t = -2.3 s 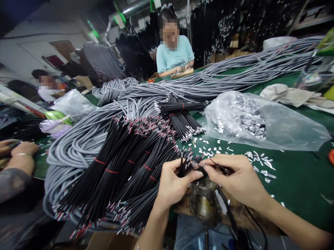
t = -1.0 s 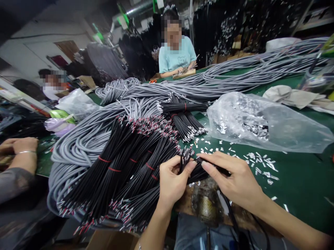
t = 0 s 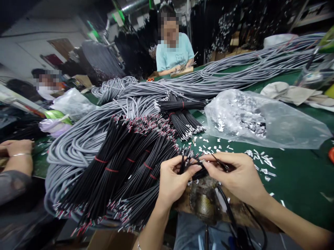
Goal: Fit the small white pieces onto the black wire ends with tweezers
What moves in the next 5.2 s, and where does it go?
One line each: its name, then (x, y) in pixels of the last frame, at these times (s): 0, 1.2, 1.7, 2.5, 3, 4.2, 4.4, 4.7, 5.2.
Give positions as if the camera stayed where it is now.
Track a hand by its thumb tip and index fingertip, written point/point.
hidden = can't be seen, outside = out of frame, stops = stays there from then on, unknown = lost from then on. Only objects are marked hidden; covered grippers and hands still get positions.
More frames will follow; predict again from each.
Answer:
black tweezers: (222, 164) (216, 166) (215, 168) (219, 166) (218, 165) (218, 166) (218, 166) (221, 165) (222, 162)
left hand: (201, 166)/(197, 165) (194, 161)/(192, 166) (194, 161)/(182, 174) (201, 168)/(195, 167) (200, 168)/(195, 168) (197, 165)/(192, 162) (197, 165)/(191, 163) (194, 162)/(193, 165) (199, 165)/(198, 169)
right hand: (206, 163)/(200, 163) (202, 162)/(194, 158) (201, 164)/(192, 160) (205, 165)/(199, 166) (205, 165)/(198, 165) (205, 163)/(198, 157) (204, 163)/(196, 159) (206, 161)/(198, 158) (206, 164)/(201, 166)

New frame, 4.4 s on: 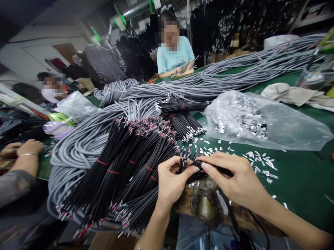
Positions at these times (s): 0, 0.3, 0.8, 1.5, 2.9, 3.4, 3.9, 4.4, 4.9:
black tweezers: (219, 168) (222, 167) (223, 164) (213, 166) (220, 168) (232, 166) (214, 168) (215, 170) (217, 168)
left hand: (198, 167)/(192, 165) (195, 163)/(194, 167) (200, 167)/(199, 171) (191, 160)/(192, 163) (201, 165)/(196, 168) (195, 161)/(196, 161) (194, 164)/(193, 165) (191, 160)/(193, 171) (201, 167)/(197, 167)
right hand: (206, 165)/(197, 161) (208, 163)/(199, 160) (207, 165)/(202, 168) (201, 167)/(195, 156) (206, 164)/(199, 164) (210, 160)/(206, 160) (201, 166)/(193, 158) (203, 165)/(194, 161) (205, 166)/(200, 163)

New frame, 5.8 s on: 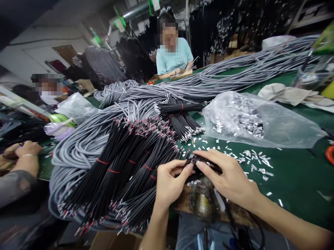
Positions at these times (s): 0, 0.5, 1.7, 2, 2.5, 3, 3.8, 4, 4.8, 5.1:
black tweezers: (211, 165) (211, 172) (212, 169) (215, 164) (215, 168) (217, 168) (218, 167) (220, 166) (216, 167) (225, 160)
small bunch of black wires: (188, 162) (185, 166) (187, 167) (184, 161) (184, 160) (182, 160) (188, 166) (187, 164) (188, 165) (185, 162)
left hand: (193, 165)/(193, 165) (193, 168)/(183, 173) (200, 173)/(196, 171) (195, 164)/(196, 167) (192, 162)/(190, 162) (190, 160)/(192, 169) (199, 168)/(197, 171) (197, 165)/(196, 173) (197, 165)/(196, 176) (197, 165)/(201, 173)
right hand: (199, 163)/(193, 153) (197, 168)/(190, 164) (203, 167)/(195, 168) (202, 161)/(200, 159) (201, 163)/(193, 158) (203, 163)/(195, 162) (204, 164)/(199, 167) (203, 164)/(199, 166) (204, 164)/(199, 165) (208, 156)/(205, 159)

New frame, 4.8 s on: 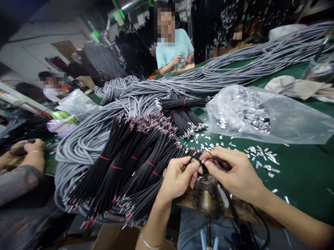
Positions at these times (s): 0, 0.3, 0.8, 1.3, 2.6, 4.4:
black tweezers: (220, 163) (230, 157) (211, 165) (214, 169) (217, 164) (217, 165)
left hand: (200, 161)/(199, 173) (200, 162)/(204, 170) (194, 164)/(192, 165) (195, 166)/(193, 170) (194, 163)/(191, 160) (182, 186)/(175, 168)
right hand: (207, 161)/(202, 162) (212, 152)/(209, 155) (201, 163)/(193, 155) (202, 164)/(193, 162) (205, 161)/(195, 154) (220, 157)/(213, 148)

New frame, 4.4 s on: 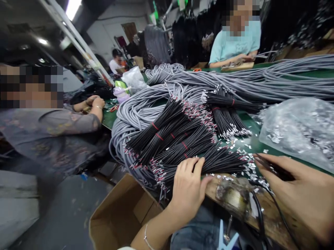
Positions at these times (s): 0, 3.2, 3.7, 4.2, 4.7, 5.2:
black tweezers: (276, 169) (168, 168) stops
black smartphone: hidden hidden hidden (99, 211) (126, 199) (134, 211)
right hand: (262, 168)/(258, 156) outside unknown

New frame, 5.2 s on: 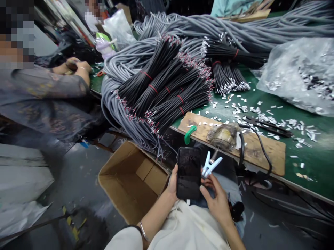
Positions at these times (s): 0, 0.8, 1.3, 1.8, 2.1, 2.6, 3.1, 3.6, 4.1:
black smartphone: (189, 174) (190, 174) (191, 174) (192, 172) (195, 172) (199, 173) stops
left hand: (178, 163)/(198, 166) (180, 164)/(195, 164) (181, 164)/(194, 165) (183, 163)/(196, 163) (185, 161)/(198, 163) (189, 161)/(198, 159) stops
right hand: (203, 185)/(206, 172) (197, 175)/(199, 164) (193, 176)/(198, 165) (191, 178)/(200, 161) (190, 180)/(204, 159) (197, 177)/(209, 160) (201, 174)/(210, 162) (199, 174)/(209, 161) (200, 179)/(212, 161)

